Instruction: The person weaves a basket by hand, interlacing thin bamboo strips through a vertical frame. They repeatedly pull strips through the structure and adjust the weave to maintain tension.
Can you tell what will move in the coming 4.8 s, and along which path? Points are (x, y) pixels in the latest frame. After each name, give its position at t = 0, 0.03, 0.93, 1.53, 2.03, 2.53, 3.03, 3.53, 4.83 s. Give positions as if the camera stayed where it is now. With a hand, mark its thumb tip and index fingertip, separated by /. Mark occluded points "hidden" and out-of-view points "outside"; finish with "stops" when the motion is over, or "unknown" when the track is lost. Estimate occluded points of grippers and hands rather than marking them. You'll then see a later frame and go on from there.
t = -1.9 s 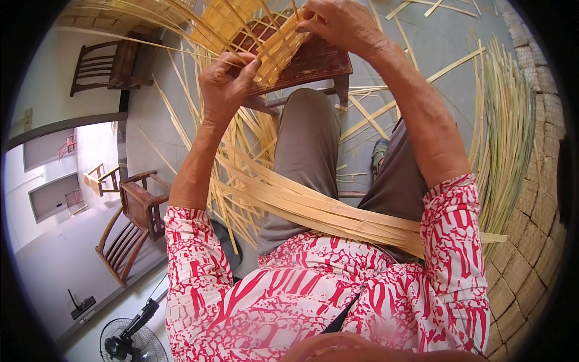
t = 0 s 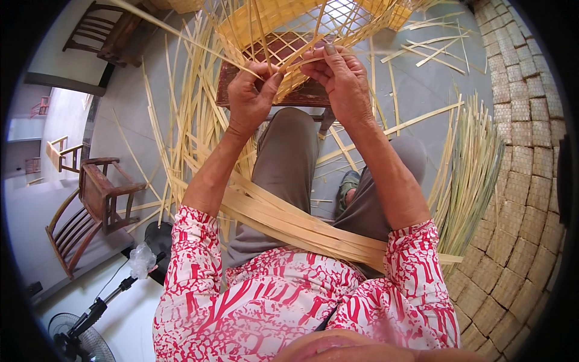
yellow woven bamboo basket: (294, 32) (293, 32) (302, 42) (291, 59) (301, 52) (349, 67) (294, 40) stops
long flat bamboo strip: hidden hidden hidden hidden hidden (278, 186) (280, 188) (288, 129) (374, 91)
left hand: (280, 75)/(276, 70) (280, 75)/(276, 70) (284, 78)/(285, 73) (206, 79)/(200, 66) (229, 96)/(229, 90) (240, 165)/(244, 153) (243, 176)/(241, 173) (281, 136)/(274, 124) (203, 109)/(194, 114)
right hand: (329, 47)/(314, 53) (330, 47)/(315, 53) (320, 42)/(330, 46) (335, 75)/(336, 71) (359, 67)/(367, 61) (342, 66)/(342, 50) (307, 204)/(315, 205) (361, 182)/(363, 186) (343, 112)/(364, 106)

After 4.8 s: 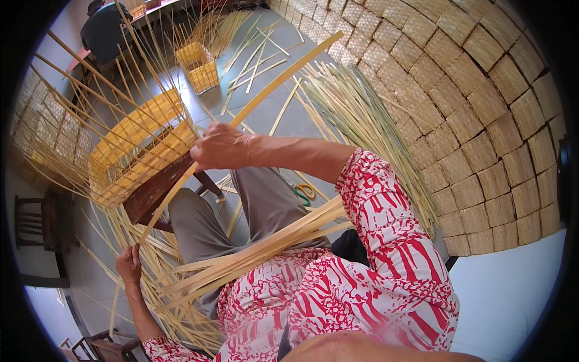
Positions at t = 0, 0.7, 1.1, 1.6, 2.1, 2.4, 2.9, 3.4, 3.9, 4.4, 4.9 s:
yellow woven bamboo basket: (143, 147) (129, 152) (139, 147) (137, 156) (129, 154) (128, 154) (123, 152) (131, 149) (141, 146) (150, 148) (143, 143)
long flat bamboo strip: (222, 138) (302, 137) (341, 138) (258, 104) (272, 104) (246, 61) (182, 86) (189, 93) (192, 94) (187, 106) (175, 117)
left hand: (135, 246)/(133, 254) (132, 155)/(110, 147) (104, 127)/(107, 123) (152, 116)/(144, 78) (173, 91)/(171, 90) (151, 110)/(157, 103) (150, 124)/(154, 114) (98, 103)/(94, 91) (102, 161)/(101, 153) (108, 153)/(106, 151) (111, 166)/(104, 156)
right hand: (200, 173)/(209, 155) (354, 80)/(360, 91) (356, 61)/(354, 60) (319, 61)/(314, 61) (333, 78)/(329, 79) (352, 66)/(349, 70) (289, 45)/(281, 48) (263, 69)/(255, 70) (264, 69)/(258, 72) (238, 93)/(242, 101) (181, 119)/(188, 115)

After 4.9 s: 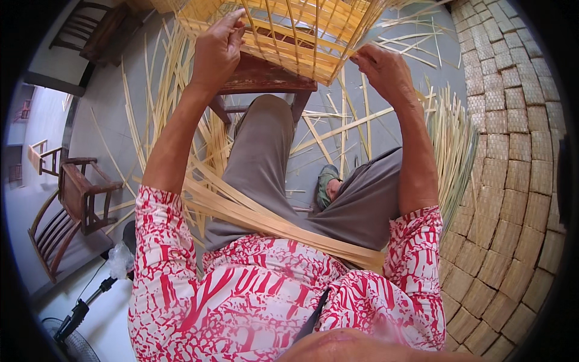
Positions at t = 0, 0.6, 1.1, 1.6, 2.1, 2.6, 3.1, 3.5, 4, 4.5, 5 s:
yellow woven bamboo basket: (289, 34) (301, 54) (301, 52) (299, 44) (304, 49) (305, 60) (304, 61) (296, 25) (292, 16) (291, 12) (288, 6)
long flat bamboo strip: (353, 50) (352, 64) (349, 63) (353, 59) (324, 73) (317, 86) (308, 82) (341, 40) (353, 69) (350, 111) (374, 100)
left hand: (246, 29)/(247, 14) (245, 38)/(249, 37) (252, 40)/(252, 38) (286, 71)/(293, 60) (313, 70)/(315, 62) (302, 89)/(307, 82) (294, 79)/(301, 65) (272, 55)/(274, 51) (286, 52)/(284, 49) (287, 50)/(284, 47) (288, 45)/(284, 41)
right hand: (354, 56)/(361, 58) (359, 66)/(357, 63) (364, 66)/(357, 62) (359, 61)/(357, 57) (330, 74)/(328, 68) (324, 83)/(337, 80) (320, 74)/(325, 72) (322, 51)/(325, 50) (342, 24)/(327, 22) (338, 21)/(328, 19) (385, 19)/(370, 18)

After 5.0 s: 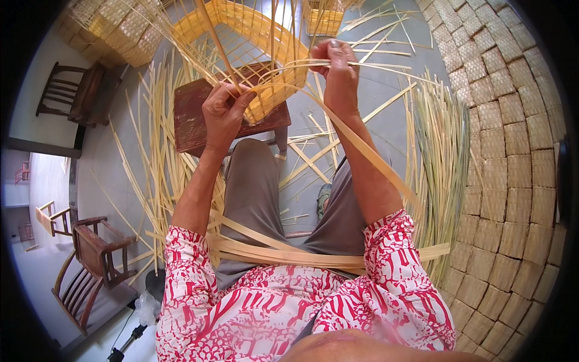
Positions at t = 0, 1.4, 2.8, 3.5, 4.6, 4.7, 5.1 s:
yellow woven bamboo basket: (242, 56) (248, 59) (223, 97) (220, 103) (222, 105) (221, 107) (215, 120)
long flat bamboo strip: (339, 125) (310, 67) (269, 99) (260, 100) (313, 103) (317, 98) (241, 134)
left hand: (252, 92)/(248, 89) (247, 88)/(245, 86) (199, 130)/(198, 127) (193, 117)/(182, 108) (233, 128)/(234, 120) (233, 133)/(233, 126) (226, 140)/(228, 135)
right hand: (333, 44)/(319, 46) (372, 62)/(345, 55) (281, 98)/(275, 94) (262, 102)/(262, 99) (250, 124)/(247, 118) (250, 121)/(247, 115) (240, 131)/(248, 123)

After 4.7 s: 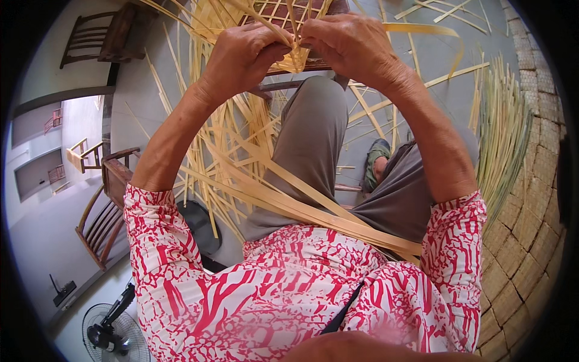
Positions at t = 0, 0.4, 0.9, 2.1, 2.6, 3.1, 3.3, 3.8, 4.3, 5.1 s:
yellow woven bamboo basket: (271, 18) (262, 29) (266, 34) outside outside outside outside outside outside outside
long flat bamboo strip: (398, 27) (296, 50) (291, 55) (358, 14) (378, 62) outside outside outside (327, 8) (321, 6)
left hand: (285, 50)/(286, 43) (275, 56)/(278, 49) (262, 55)/(268, 33) (287, 17)/(280, 16) (284, 13)/(278, 13) (283, 8)/(278, 10) (282, 7)/(278, 6) (244, 27)/(242, 29) (180, 61)/(172, 54) (207, 47)/(205, 48)
right hand: (309, 39)/(306, 32) (295, 46)/(306, 38) (289, 45)/(301, 39) outside outside outside outside outside outside outside

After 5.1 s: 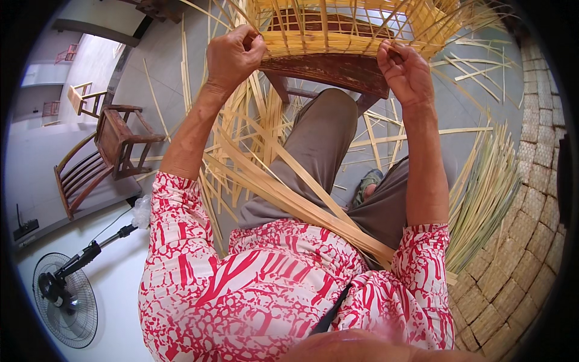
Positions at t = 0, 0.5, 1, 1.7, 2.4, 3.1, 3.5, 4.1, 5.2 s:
yellow woven bamboo basket: (339, 23) (351, 18) (359, 9) (359, 10) (359, 14) (334, 32) (348, 37) (345, 34) (345, 23)
long flat bamboo strip: (371, 43) (378, 49) (413, 60) (408, 107) (406, 49) (418, 58) (426, 63) (429, 79) (447, 66)
left hand: (260, 38)/(257, 38) (304, 57)/(309, 43) (343, 40)/(341, 35) (347, 35)/(344, 32) (328, 31)/(343, 18) (334, 14)/(331, 8) (322, 35)/(335, 29) (379, 60)/(388, 51) (371, 47)/(379, 40)
right hand: (398, 44)/(390, 41) (393, 50)/(388, 49) (373, 49)/(367, 24) (393, 32)/(386, 34) (360, 41)/(362, 23) (361, 31)/(361, 33) (355, 52)/(353, 47) (425, 72)/(426, 65) (393, 57)/(390, 47)

